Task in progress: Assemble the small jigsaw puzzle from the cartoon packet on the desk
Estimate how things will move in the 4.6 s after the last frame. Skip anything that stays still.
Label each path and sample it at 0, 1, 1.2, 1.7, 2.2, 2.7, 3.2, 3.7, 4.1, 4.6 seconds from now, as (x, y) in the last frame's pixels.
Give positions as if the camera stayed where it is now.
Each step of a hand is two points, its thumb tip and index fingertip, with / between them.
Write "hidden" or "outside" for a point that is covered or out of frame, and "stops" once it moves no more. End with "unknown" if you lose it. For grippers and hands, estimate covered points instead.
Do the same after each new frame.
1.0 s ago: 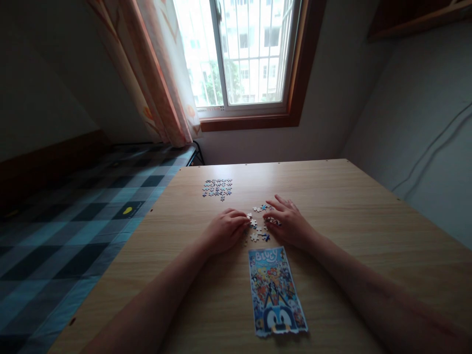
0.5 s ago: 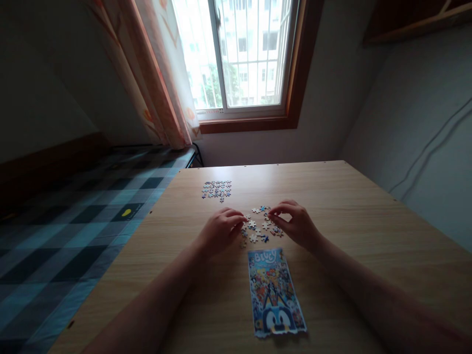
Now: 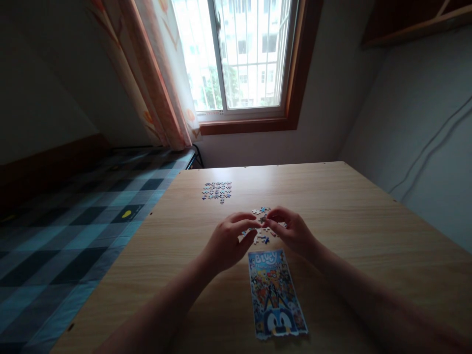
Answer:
small colorful jigsaw piece: (263, 220) (228, 216) (230, 217) (229, 210) (229, 203) stops
left hand: (255, 232)/(262, 230) (226, 221)/(228, 223) (231, 223)/(230, 225) (232, 221)/(232, 218) (229, 209)/(231, 206) stops
right hand: (265, 222)/(266, 223) (282, 212)/(277, 211) (280, 213)/(275, 213) (279, 214)/(273, 213) stops

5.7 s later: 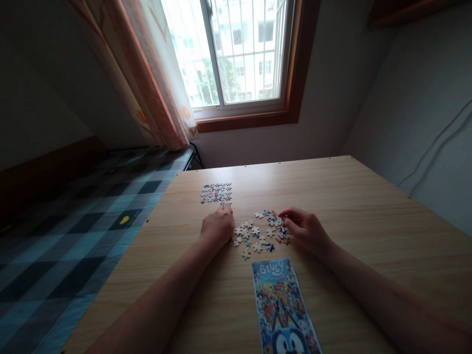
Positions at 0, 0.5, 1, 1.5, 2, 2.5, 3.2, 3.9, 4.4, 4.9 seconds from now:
small colorful jigsaw piece: hidden hidden hidden hidden hidden hidden hidden (278, 234) (280, 223) (302, 204)
left hand: (230, 212)/(230, 206) (235, 212)/(230, 217) (236, 211)/(229, 219) (237, 212)/(230, 219) (237, 213)/(230, 220) (239, 218)/(233, 223) stops
right hand: (283, 220)/(278, 219) (286, 219)/(279, 215) (295, 220)/(285, 219) (282, 235)/(277, 237) (280, 234)/(272, 231) (268, 252)/(263, 249) (292, 232)/(284, 231) (281, 237)/(277, 238) (283, 223)/(284, 226) (303, 204)/(303, 204)

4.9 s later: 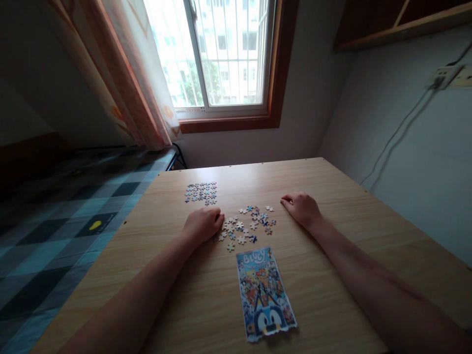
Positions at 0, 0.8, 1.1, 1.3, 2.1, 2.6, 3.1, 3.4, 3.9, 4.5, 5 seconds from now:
right hand: (283, 200)/(283, 201) (274, 217)/(267, 216) (274, 214)/(266, 212) (273, 214)/(266, 212) (275, 216)/(268, 216) (276, 214)/(268, 212) (278, 209)/(270, 206) (277, 214)/(269, 216) (274, 212)/(269, 213) (265, 222)/(256, 215) (264, 224)/(259, 221)

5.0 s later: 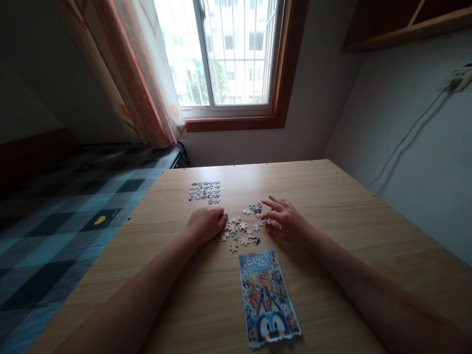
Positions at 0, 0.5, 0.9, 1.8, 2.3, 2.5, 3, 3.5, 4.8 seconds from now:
left hand: (226, 215)/(219, 222) (226, 215)/(219, 222) (226, 215)/(219, 221) (226, 216)/(219, 222) (226, 216)/(220, 222) (226, 216)/(220, 222) (230, 217)/(220, 222) (229, 216)/(220, 222) (231, 232)/(221, 229)
right hand: (268, 225)/(262, 222) (263, 229)/(264, 227) (283, 199)/(281, 201) (273, 214)/(265, 208) (265, 225)/(256, 216) (265, 225)/(257, 219) (264, 230)/(255, 218) (257, 243)/(246, 230) (255, 240)/(246, 235)

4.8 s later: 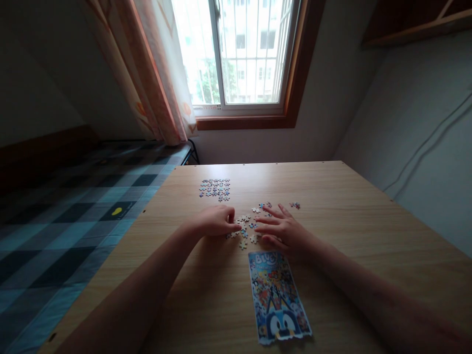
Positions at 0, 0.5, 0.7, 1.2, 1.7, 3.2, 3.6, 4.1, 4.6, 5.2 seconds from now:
small dark blue jigsaw piece: hidden hidden hidden (230, 233) (230, 233) (231, 230) (230, 229) (228, 230) (232, 226) (265, 224)
left hand: (241, 228)/(231, 224) (237, 226)/(232, 225) (234, 220)/(231, 225) (228, 227)/(229, 225) (225, 231)/(235, 231) (223, 233)/(228, 236) (221, 234)/(226, 236) (219, 238)/(224, 238) (220, 234)/(225, 235) (263, 221)/(263, 220)
right hand: (265, 237)/(255, 232) (263, 245)/(252, 234) (263, 247)/(251, 235) (267, 233)/(258, 230) (270, 229)/(262, 228) (274, 226)/(267, 226) (257, 250)/(245, 239) (259, 250)/(248, 239) (266, 234)/(256, 223) (267, 229)/(266, 230)

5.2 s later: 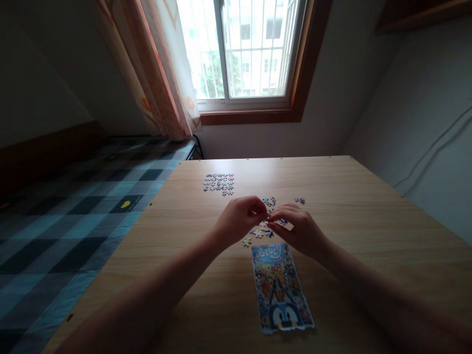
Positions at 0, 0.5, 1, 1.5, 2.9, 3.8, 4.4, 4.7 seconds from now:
small dark blue jigsaw piece: (268, 218) (291, 194) (303, 203) hidden (303, 203) hidden hidden hidden
small pale jigsaw piece: hidden hidden hidden hidden (258, 208) (258, 210) (214, 194) (217, 197)
left hand: (265, 216)/(265, 215) (262, 215)/(264, 216) (257, 225)/(264, 228) (258, 226)/(262, 229) (256, 212)/(257, 213) (255, 214)/(254, 216) (212, 196)/(212, 199) (217, 201)/(217, 197)
right hand: (269, 223)/(269, 224) (292, 198)/(291, 201) (303, 201)/(306, 204) (301, 195)/(298, 195) (269, 222)/(264, 205) (299, 202)/(297, 195) stops

